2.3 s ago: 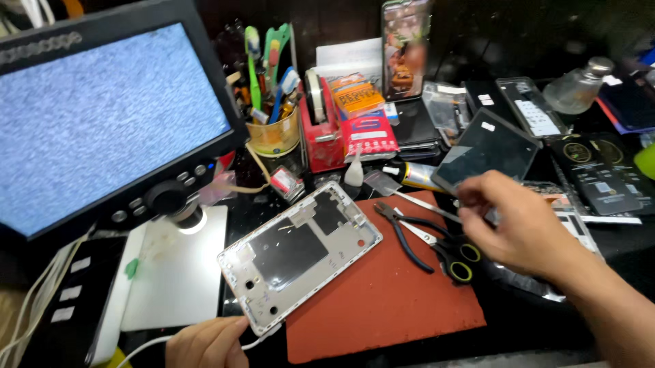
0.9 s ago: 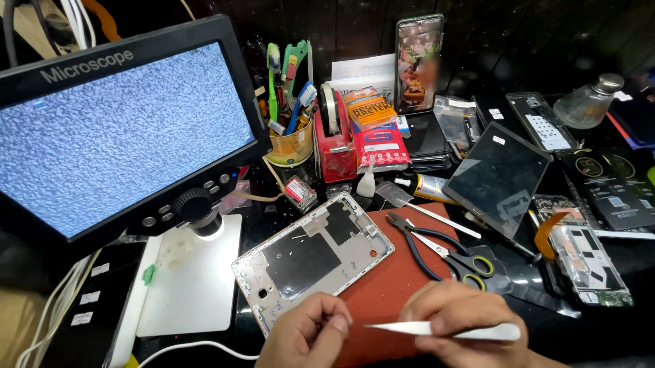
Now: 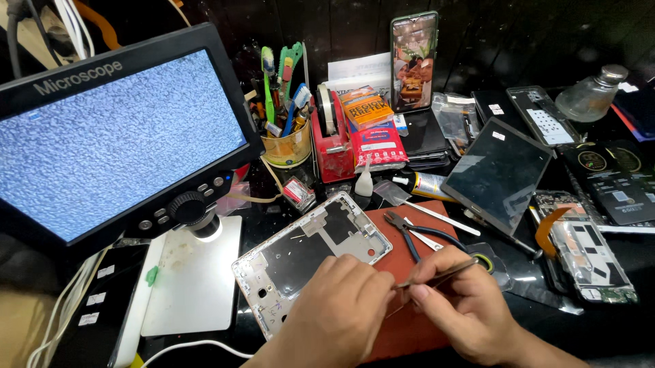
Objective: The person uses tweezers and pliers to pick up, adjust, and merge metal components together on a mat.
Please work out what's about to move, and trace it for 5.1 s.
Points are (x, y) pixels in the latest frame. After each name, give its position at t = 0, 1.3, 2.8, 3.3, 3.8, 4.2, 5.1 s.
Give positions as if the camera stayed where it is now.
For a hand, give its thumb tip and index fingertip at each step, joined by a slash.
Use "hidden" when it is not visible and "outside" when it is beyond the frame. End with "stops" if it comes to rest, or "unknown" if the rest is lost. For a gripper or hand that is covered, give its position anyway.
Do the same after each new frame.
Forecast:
metal tweezers: (440, 276) (459, 287) (442, 65) (423, 51) (471, 112) (482, 208) (478, 240)
small thin metal strip: (297, 237) (297, 237) (297, 237) (297, 237) (297, 237) (297, 237) (328, 259)
left hand: (395, 293)/(389, 292) (384, 302)/(402, 298) (284, 313)/(283, 337) unknown
right hand: (419, 291)/(420, 283) (452, 292)/(459, 284) (405, 74)/(444, 58) (393, 62)/(432, 62) (463, 87)/(451, 112) (464, 214)/(473, 204) (455, 247)/(464, 228)

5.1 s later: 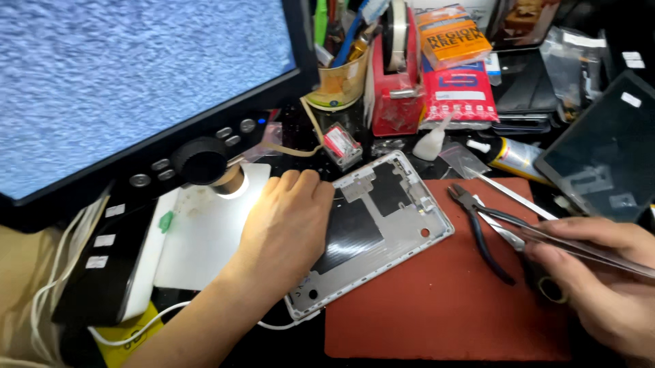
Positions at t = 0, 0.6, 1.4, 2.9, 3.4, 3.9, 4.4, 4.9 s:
metal tweezers: (583, 250) (474, 310) (406, 328) (385, 193) (387, 195) (385, 199) (385, 199) (392, 201)
small thin metal strip: (375, 237) (411, 277) (374, 330) hidden hidden hidden hidden hidden
left hand: (312, 212)/(318, 213) (402, 287)/(398, 272) (365, 329)/(364, 326) (306, 292)/(305, 292) stops
right hand: (545, 251)/(565, 230) (439, 299)/(428, 281) (391, 337)/(384, 323) (362, 206)/(361, 199) (364, 206)/(365, 201) (361, 207)/(363, 203) (361, 208)/(363, 203) (369, 210)/(369, 206)

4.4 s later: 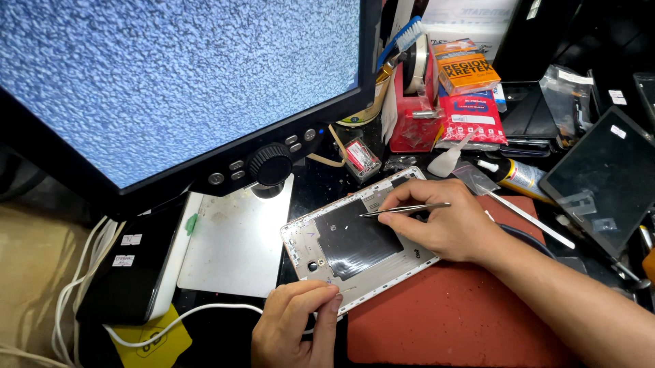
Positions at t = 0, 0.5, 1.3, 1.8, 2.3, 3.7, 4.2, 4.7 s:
metal tweezers: (406, 210) (414, 211) outside outside outside outside outside outside
tiny metal piece: (360, 216) (367, 217) outside outside outside (462, 364) (445, 353) (443, 352)
left hand: (337, 293)/(337, 291) (334, 294)/(336, 291) (355, 309)/(357, 307) (351, 308)/(356, 307) (351, 307)/(356, 308) (420, 350)/(428, 347) stops
right hand: (384, 217)/(384, 213) (392, 219)/(392, 215) outside outside outside outside outside outside

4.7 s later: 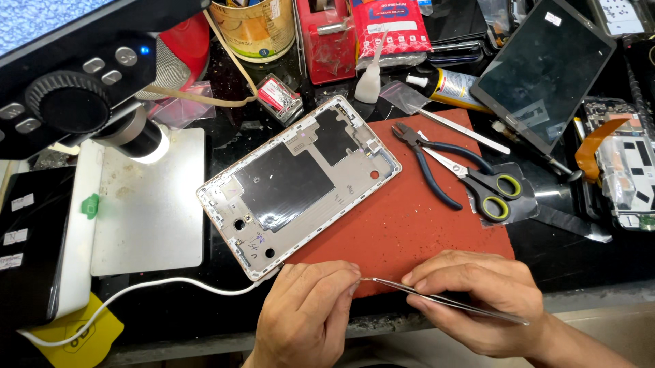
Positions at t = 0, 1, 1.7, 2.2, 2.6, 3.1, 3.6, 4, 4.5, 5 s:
metal tweezers: (452, 303) (453, 302) (483, 292) (473, 320) (420, 303) (489, 297) (428, 273) (405, 291) (410, 284) (460, 270)
small thin metal strip: (365, 279) (366, 280) (364, 277) (361, 275) (361, 274) (357, 276) (349, 283) (350, 285) (353, 279) (341, 292)
tiny metal piece: (374, 279) (375, 280) (373, 276) (370, 274) (369, 273) (367, 275) (358, 283) hidden hidden hidden
left hand: (348, 281)/(357, 275) (350, 281)/(358, 278) (348, 279)/(354, 280) (346, 277)/(352, 277) (344, 277)/(351, 277) (341, 278)/(348, 283) (337, 283)/(339, 282) (334, 286)/(339, 284) (348, 288)/(349, 278) (337, 290)/(347, 289)
right hand: (410, 300)/(419, 293) (411, 303)/(419, 293) (442, 291)/(452, 279) (433, 320)/(432, 311) (444, 329)/(429, 317) (446, 302)/(452, 288) (392, 269)/(384, 259) (362, 291)/(358, 279) (364, 285)/(362, 280) (415, 268)/(400, 234)

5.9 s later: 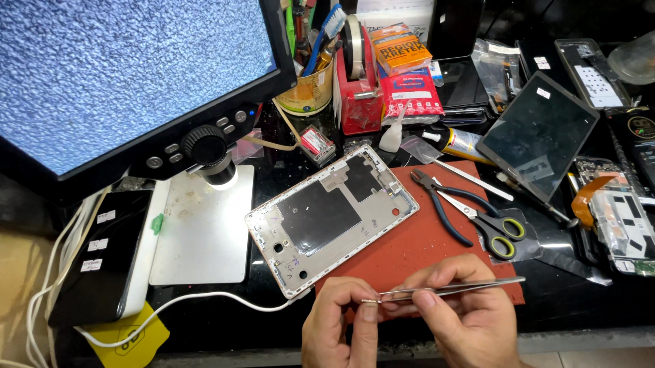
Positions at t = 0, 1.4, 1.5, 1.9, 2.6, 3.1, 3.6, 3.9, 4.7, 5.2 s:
metal tweezers: (452, 289) (454, 290) (454, 289) (456, 289) (459, 292) (471, 263) (363, 201) (341, 189) (341, 189) (341, 197)
small thin metal strip: (369, 301) (373, 299) (373, 299) (374, 302) (374, 304) (359, 301) (292, 308) (283, 299) (284, 294) (288, 294)
left hand: (369, 299)/(376, 301) (372, 296)/(377, 298) (373, 298)/(378, 298) (374, 297)/(379, 300) (373, 300)/(378, 300) (356, 298)/(360, 299) (287, 307)/(294, 306) (275, 295)/(285, 297) (275, 294)/(287, 294) (282, 295)/(293, 292)
right hand: (419, 298)/(434, 287) (422, 298)/(435, 290) (423, 298)/(435, 289) (424, 295)/(438, 287) (425, 302)/(439, 293) (442, 271)/(450, 258) (341, 213)/(337, 202) (324, 203)/(319, 196) (324, 203)/(320, 200) (325, 206)/(324, 201)

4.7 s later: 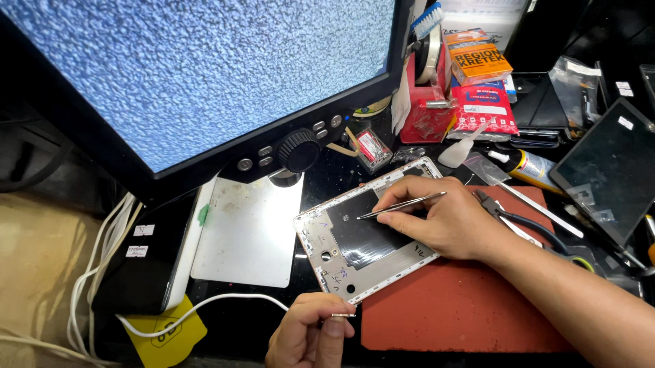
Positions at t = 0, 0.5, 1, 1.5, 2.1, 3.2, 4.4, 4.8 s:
metal tweezers: (403, 204) (402, 213) (401, 215) (494, 279) (550, 338) (536, 312) (529, 306) (501, 290)
small thin metal strip: (343, 315) (345, 314) (346, 315) (422, 319) (448, 327) (418, 320) (472, 279) (467, 277)
tiny metal piece: (358, 218) (358, 218) (358, 220) (427, 272) (468, 300) (460, 295) (460, 295) hidden
left hand: (335, 315)/(345, 314) (340, 315)/(349, 313) (340, 317)/(347, 314) (416, 320)/(421, 313) (441, 326)/(449, 316) (411, 317)/(418, 318) (426, 311)/(429, 282) (448, 302)/(445, 308)
right hand: (382, 216)/(378, 213) (384, 220)/(383, 214) (380, 221)/(379, 218) (465, 284)/(457, 272) (506, 329)/(503, 313) (504, 312)/(505, 301) (485, 293)/(486, 289) (493, 287)/(485, 284)

